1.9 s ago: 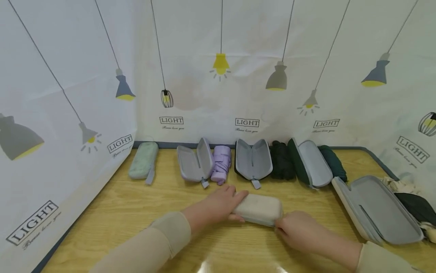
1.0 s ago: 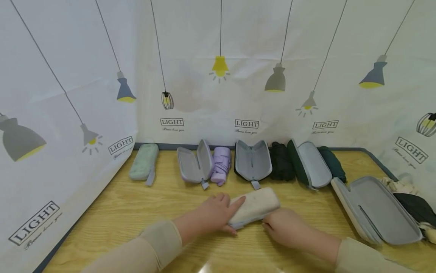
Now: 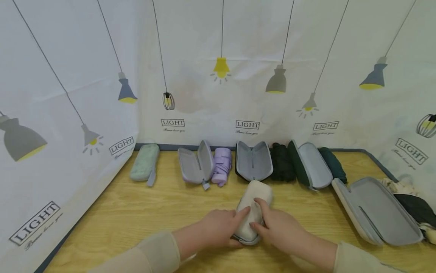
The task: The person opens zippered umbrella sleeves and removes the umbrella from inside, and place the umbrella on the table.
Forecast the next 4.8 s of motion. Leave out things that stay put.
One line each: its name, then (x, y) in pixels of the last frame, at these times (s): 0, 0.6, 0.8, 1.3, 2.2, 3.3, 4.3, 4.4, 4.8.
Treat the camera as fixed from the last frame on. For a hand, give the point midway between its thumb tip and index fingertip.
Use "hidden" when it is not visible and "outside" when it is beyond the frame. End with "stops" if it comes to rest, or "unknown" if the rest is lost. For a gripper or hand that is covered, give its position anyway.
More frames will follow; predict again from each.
cream folded umbrella: hidden hidden hidden (249, 223) (248, 210) (244, 199) (276, 201) (277, 203) (272, 208)
right hand: (251, 209) (249, 212) (249, 213) (254, 203) (249, 211) (243, 201) (272, 196) (272, 199) (270, 211)

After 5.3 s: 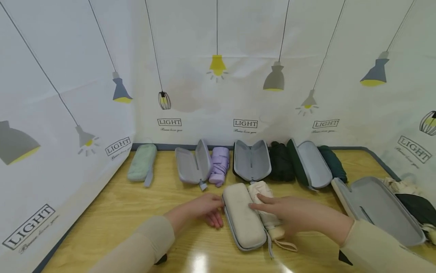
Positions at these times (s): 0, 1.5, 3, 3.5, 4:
beige zippered umbrella case: (244, 216) (168, 215) (157, 181) (165, 168) (165, 163)
cream folded umbrella: (266, 210) (194, 219) (175, 186) (180, 173) (183, 167)
lavender umbrella case with gray lining: (193, 164) (193, 164) (199, 161) (203, 160) (205, 159)
left hand: (225, 205) (167, 203) (158, 173) (165, 161) (165, 156)
right hand: (264, 217) (188, 228) (180, 200) (181, 187) (183, 177)

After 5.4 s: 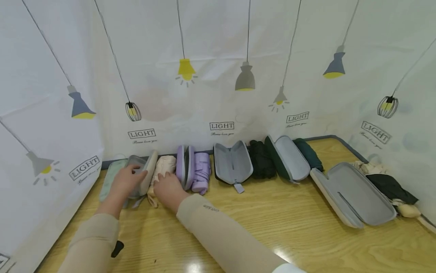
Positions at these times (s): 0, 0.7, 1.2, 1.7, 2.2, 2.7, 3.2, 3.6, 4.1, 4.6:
mint green zippered umbrella case: (114, 180) (114, 180) (114, 180) (114, 180) (112, 186) (112, 198) (111, 203) (116, 211) (126, 219) (151, 225)
left hand: (148, 167) (148, 168) (126, 174) (116, 191) (112, 200) (110, 211) (115, 212) (123, 220) (136, 227) (169, 229)
right hand: (161, 185) (159, 190) (169, 188) (192, 179) (206, 200) (210, 210) (206, 218) (201, 224) (197, 227) (196, 232)

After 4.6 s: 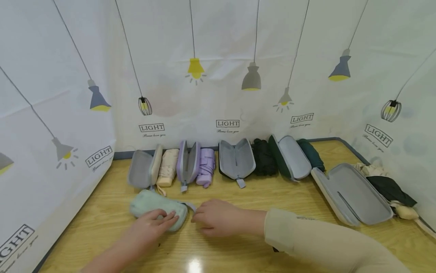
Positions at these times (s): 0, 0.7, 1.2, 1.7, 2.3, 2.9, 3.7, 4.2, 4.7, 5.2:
mint green zippered umbrella case: (159, 210) (199, 206) (226, 204) (230, 203) (232, 206) (236, 209) (239, 208) (235, 211) (237, 216) (239, 217)
left hand: (174, 216) (210, 214) (236, 215) (238, 209) (225, 204) (228, 204) (232, 207) (228, 214) (236, 226) (239, 228)
right hand: (199, 221) (231, 202) (252, 200) (257, 199) (258, 198) (265, 203) (239, 227) (237, 230) (248, 229) (258, 222)

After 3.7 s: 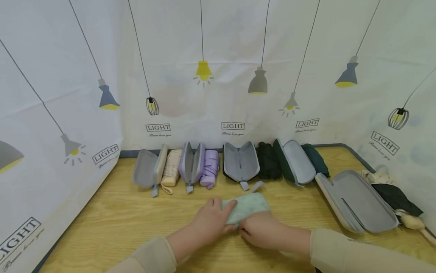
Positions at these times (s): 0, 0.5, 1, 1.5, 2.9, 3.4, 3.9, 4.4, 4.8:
mint green zippered umbrella case: (243, 210) (239, 213) (241, 218) (242, 219) (250, 213) (247, 216) (239, 219) (236, 216) (236, 215)
left hand: (235, 209) (231, 216) (239, 228) (242, 230) (250, 214) (244, 210) (225, 210) (224, 218) (227, 219)
right hand: (242, 229) (240, 232) (251, 232) (261, 225) (276, 228) (270, 236) (270, 227) (269, 215) (262, 218)

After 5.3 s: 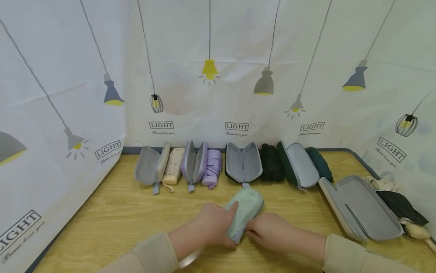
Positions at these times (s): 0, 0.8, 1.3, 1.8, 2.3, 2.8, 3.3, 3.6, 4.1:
mint green zippered umbrella case: (243, 215) (243, 216) (238, 217) (238, 218) (239, 218) (240, 217) (242, 217) (252, 215) (253, 215)
left hand: (236, 220) (234, 213) (225, 214) stops
right hand: (249, 231) (243, 207) (231, 210) (229, 210) (225, 231) (235, 239) (244, 224) (242, 222) (234, 213)

